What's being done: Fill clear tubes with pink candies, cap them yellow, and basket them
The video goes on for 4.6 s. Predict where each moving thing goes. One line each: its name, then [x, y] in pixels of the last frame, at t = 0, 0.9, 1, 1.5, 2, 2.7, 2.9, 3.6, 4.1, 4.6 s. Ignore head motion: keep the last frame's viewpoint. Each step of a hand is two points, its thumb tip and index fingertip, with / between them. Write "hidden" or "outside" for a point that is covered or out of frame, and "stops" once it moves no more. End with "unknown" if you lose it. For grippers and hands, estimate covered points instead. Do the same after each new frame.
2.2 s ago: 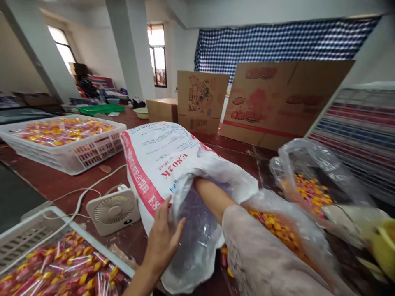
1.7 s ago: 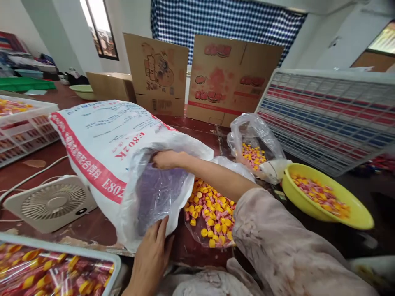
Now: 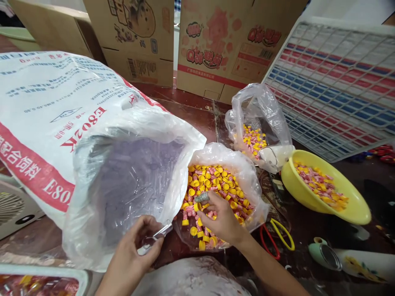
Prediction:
clear plastic tube: [160, 234] [138, 252] [139, 252] [151, 250] [163, 249] hidden hidden hidden hidden hidden
pink candy with yellow cap: hidden [144, 240] [132, 241] [138, 244] [169, 237] hidden hidden hidden hidden hidden
clear plastic tube: hidden hidden hidden [147, 231] [174, 249] hidden hidden hidden hidden hidden
clear plastic tube: hidden hidden hidden hidden hidden hidden hidden [130, 218] [161, 239] [165, 241]
pink candy with yellow cap: hidden hidden hidden hidden hidden hidden hidden [194, 213] [170, 226] [166, 229]
left hand: [162, 234]/[157, 232] [145, 240]/[148, 240] [127, 240]/[141, 229] [146, 235]/[157, 219] [183, 248]/[177, 249] unknown
right hand: [198, 210]/[201, 207] [185, 232]/[189, 206] [193, 220]/[194, 211] [198, 211]/[195, 217] [179, 237]/[188, 241] [210, 199]/[211, 199] [215, 196]/[218, 194] [197, 213]/[200, 207] [172, 229]/[174, 222] [178, 247]/[181, 212]

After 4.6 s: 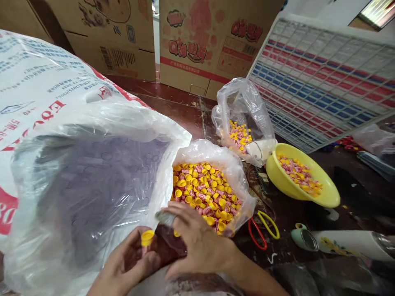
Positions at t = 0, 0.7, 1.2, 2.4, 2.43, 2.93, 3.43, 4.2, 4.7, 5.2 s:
pink candy with yellow cap: [147, 240] [128, 264] [129, 259] [118, 215] [123, 213] [101, 244] [120, 249] [139, 254] hidden hidden
clear plastic tube: hidden [148, 242] [158, 245] hidden hidden hidden [140, 264] hidden hidden hidden
pink candy with yellow cap: hidden hidden [179, 227] [126, 205] [129, 203] [119, 232] [135, 242] [153, 249] hidden hidden
clear plastic tube: hidden hidden hidden hidden hidden [145, 226] [159, 232] [164, 256] hidden hidden
pink candy with yellow cap: hidden hidden hidden hidden hidden hidden [198, 202] [163, 237] hidden hidden
left hand: [155, 248]/[146, 243] [145, 251]/[154, 238] [157, 247]/[156, 220] [125, 208]/[126, 199] [126, 207]/[128, 201] [140, 228]/[136, 222] [155, 238]/[152, 232] [167, 250]/[170, 239] unknown
right hand: [162, 259]/[164, 219] [199, 210]/[201, 204] [183, 224]/[184, 215] [212, 194]/[213, 197] [213, 195]/[213, 199] [207, 199]/[209, 201] [199, 204]/[203, 204] [145, 283]/[155, 231] [212, 217]/[213, 220] [206, 213]/[208, 212]

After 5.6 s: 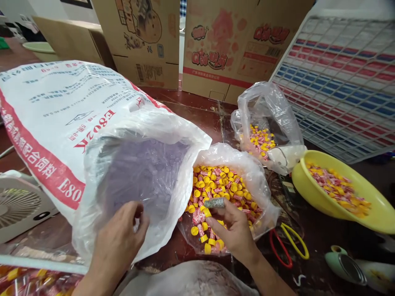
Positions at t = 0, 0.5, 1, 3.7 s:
clear plastic tube: hidden [149, 206] [176, 245] hidden
pink candy with yellow cap: [201, 215] [197, 208] [190, 241] hidden
left hand: [144, 211]/[141, 210] [156, 215]/[155, 207] [183, 249]/[188, 240] [106, 260]/[120, 248]
right hand: [205, 217]/[208, 211] [202, 210]/[204, 207] [192, 237]/[194, 233] [213, 249]/[207, 249]

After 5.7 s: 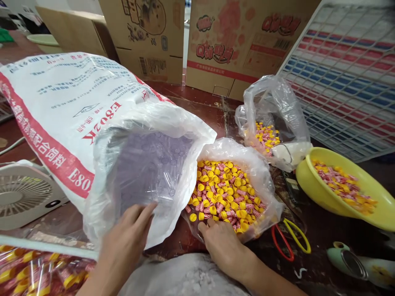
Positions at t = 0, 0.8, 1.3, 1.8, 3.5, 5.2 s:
left hand: [144, 218]/[154, 207] [194, 242]/[195, 238] unknown
right hand: [211, 235]/[203, 232] [193, 233]/[201, 233] [222, 209]/[226, 211] [234, 213]/[230, 213] [229, 217]/[230, 222] [212, 210]/[214, 216]

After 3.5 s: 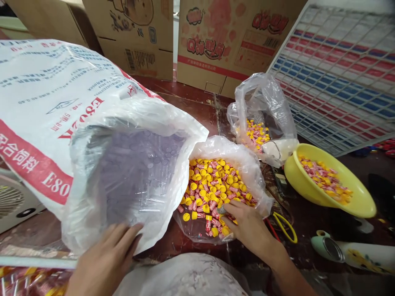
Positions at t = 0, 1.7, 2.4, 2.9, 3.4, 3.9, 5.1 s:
pink candy with yellow cap: hidden hidden hidden [199, 218] [196, 224] [191, 232] hidden
left hand: [140, 238]/[144, 227] [129, 223]/[128, 222] [182, 248]/[186, 240] unknown
right hand: [223, 215]/[223, 220] [206, 208]/[208, 215] [186, 241]/[194, 231] [202, 208]/[205, 212] [199, 225]/[198, 223] [193, 233]/[196, 227] [221, 231]/[218, 231]

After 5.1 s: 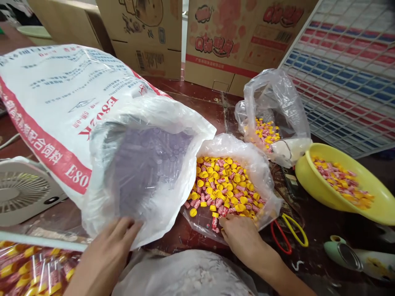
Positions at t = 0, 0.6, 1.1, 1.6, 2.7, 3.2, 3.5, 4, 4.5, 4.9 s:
clear plastic tube: hidden hidden hidden hidden hidden hidden hidden hidden [173, 240] [176, 250]
pink candy with yellow cap: hidden hidden hidden hidden hidden [205, 221] [205, 221] [205, 221] [195, 232] [187, 247]
left hand: [125, 235]/[141, 232] [192, 244]/[200, 231] unknown
right hand: [227, 228]/[224, 228] [195, 232]/[203, 231] [210, 206]/[213, 209] [210, 201]/[212, 206] [188, 243]/[199, 239] [208, 214]/[209, 216] [210, 217]/[209, 216] [205, 220]/[212, 222] [198, 232]/[198, 229] [188, 245]/[194, 235]

